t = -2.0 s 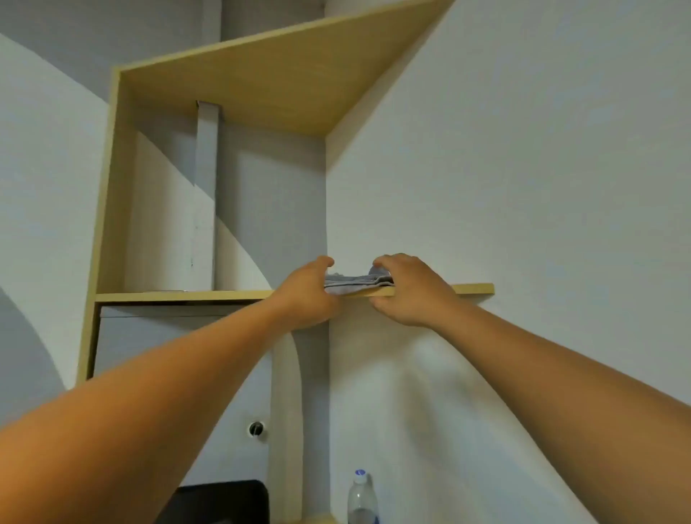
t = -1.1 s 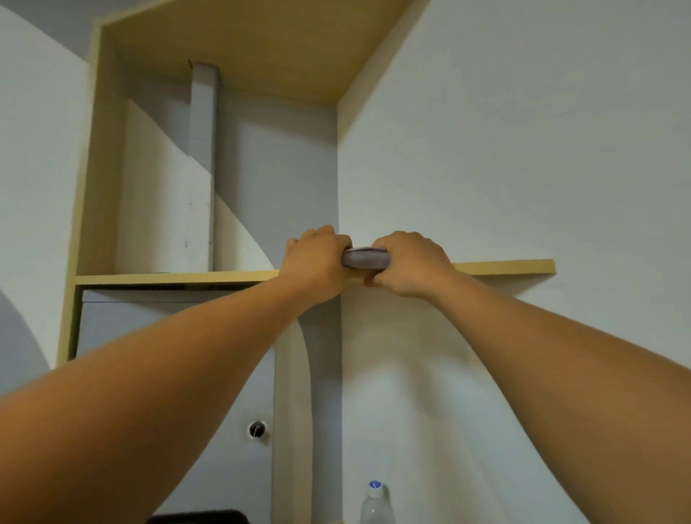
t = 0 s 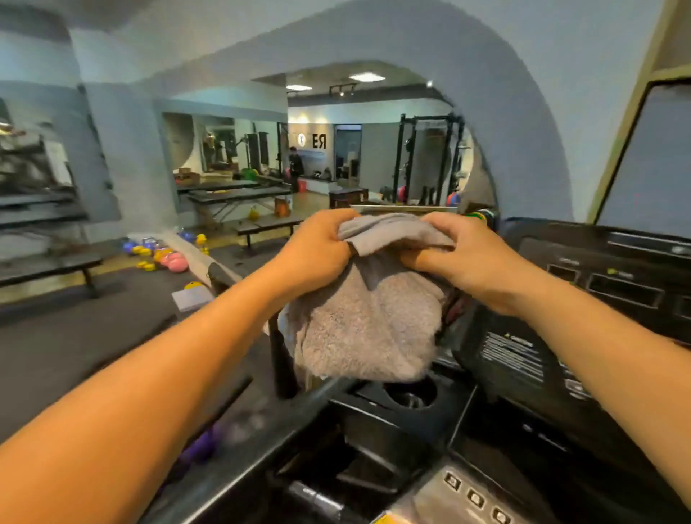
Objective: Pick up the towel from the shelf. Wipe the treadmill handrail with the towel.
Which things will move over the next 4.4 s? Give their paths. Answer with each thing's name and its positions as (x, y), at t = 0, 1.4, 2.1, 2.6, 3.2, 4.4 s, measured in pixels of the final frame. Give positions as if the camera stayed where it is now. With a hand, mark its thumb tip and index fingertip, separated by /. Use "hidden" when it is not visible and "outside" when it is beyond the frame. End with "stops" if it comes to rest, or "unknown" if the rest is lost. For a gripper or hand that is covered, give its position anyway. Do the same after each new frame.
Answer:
gray towel: (369, 300) outside outside outside outside outside
left hand: (365, 240)/(375, 237) outside outside outside outside outside
right hand: (401, 259)/(398, 241) outside outside outside outside outside

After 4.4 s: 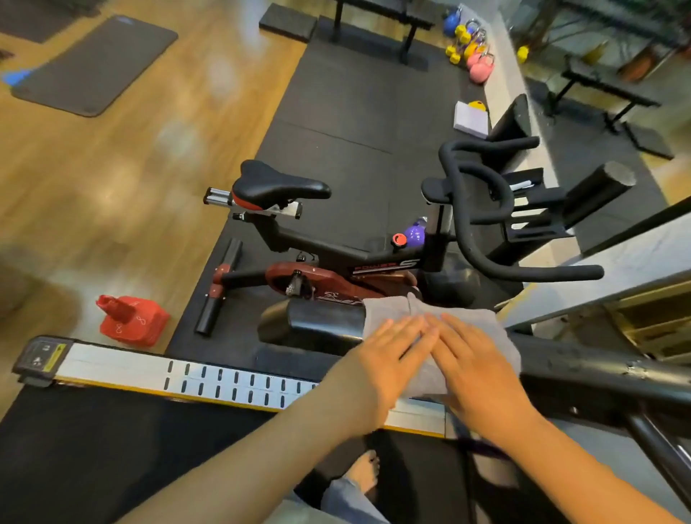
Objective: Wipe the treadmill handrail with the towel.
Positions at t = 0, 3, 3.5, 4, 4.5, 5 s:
gray towel: (434, 344) (290, 310) (352, 311) (433, 335) (330, 315) (517, 347)
right hand: (442, 399)/(423, 329) (281, 283)/(280, 294) (352, 349)/(358, 314) (431, 301)/(442, 322) (317, 351)/(345, 314) (506, 393)/(547, 350)

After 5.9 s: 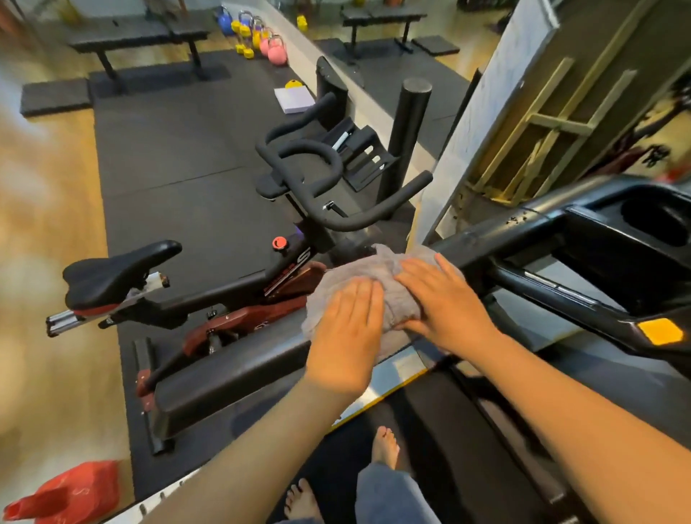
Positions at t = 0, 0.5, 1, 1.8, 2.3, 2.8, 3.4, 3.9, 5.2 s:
gray towel: (380, 290) (332, 310) (335, 308) (275, 357) (451, 246) (435, 268) (458, 247) (478, 251) (448, 238)
left hand: (366, 352)/(368, 291) (343, 362)/(323, 291) (363, 343)/(333, 294) (294, 369)/(274, 336) (470, 292)/(440, 248) (449, 233)/(435, 248) (470, 274)/(453, 247) (481, 228)/(466, 217) (379, 223)/(395, 205)
right hand: (398, 329)/(394, 274) (329, 320)/(337, 282) (335, 300)/(336, 280) (251, 310)/(256, 312) (455, 253)/(443, 234) (411, 225)/(413, 232) (458, 254)/(448, 234) (453, 207)/(451, 225) (416, 216)/(429, 230)

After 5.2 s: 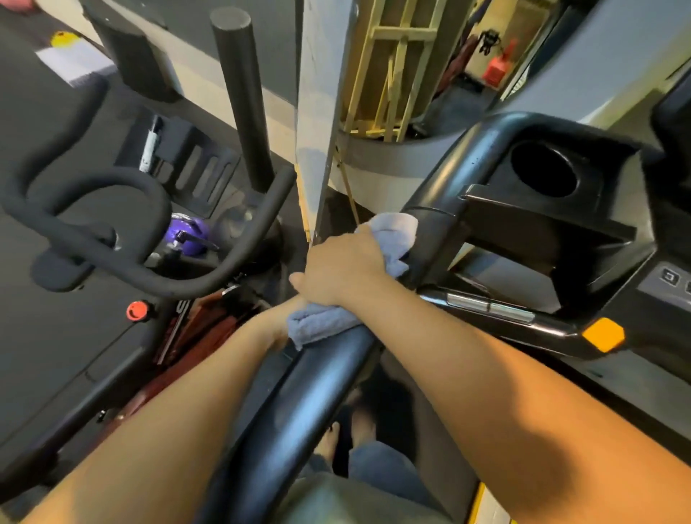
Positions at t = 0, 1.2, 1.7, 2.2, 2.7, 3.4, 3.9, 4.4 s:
gray towel: (348, 286) (432, 229) (368, 329) (390, 273) (338, 367) (351, 356) (377, 334) (332, 421)
right hand: (295, 266)/(320, 272) (439, 223)/(437, 199) (335, 356)/(347, 312) (394, 258)/(392, 234) (353, 363)/(360, 310) (356, 416)/(389, 364) unknown

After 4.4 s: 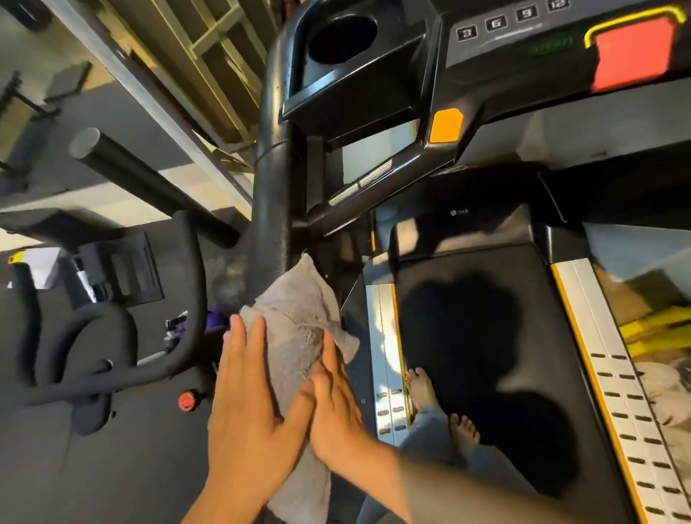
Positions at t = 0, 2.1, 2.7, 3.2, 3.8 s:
gray towel: (294, 362) (273, 212) (257, 169) (247, 164) (261, 128)
left hand: (306, 385)/(254, 314) (215, 231)/(203, 218) (321, 186)/(240, 153) (313, 144)/(230, 138) (286, 61)/(236, 100)
right hand: (315, 362)/(327, 330) (224, 225)/(247, 185) (241, 148)/(254, 156) (241, 135)/(257, 140) (238, 102)/(253, 108)

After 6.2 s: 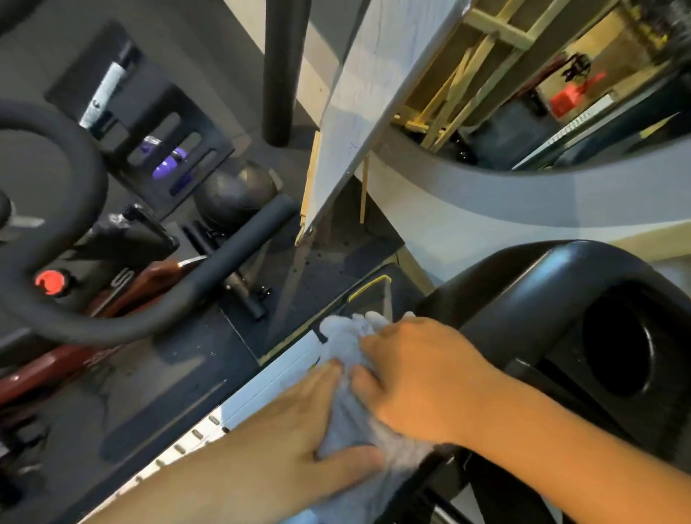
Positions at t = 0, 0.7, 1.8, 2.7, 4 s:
gray towel: (356, 416) (600, 268) (630, 276) (675, 315) (638, 296)
left hand: (382, 461)/(365, 350) (635, 277)/(593, 223) (668, 272)/(649, 272) (668, 329)/outside (633, 322)/(632, 265)
right hand: (353, 362)/(361, 351) (633, 243)/(628, 258) outside/(683, 278) (651, 336)/outside (648, 286)/(650, 256)

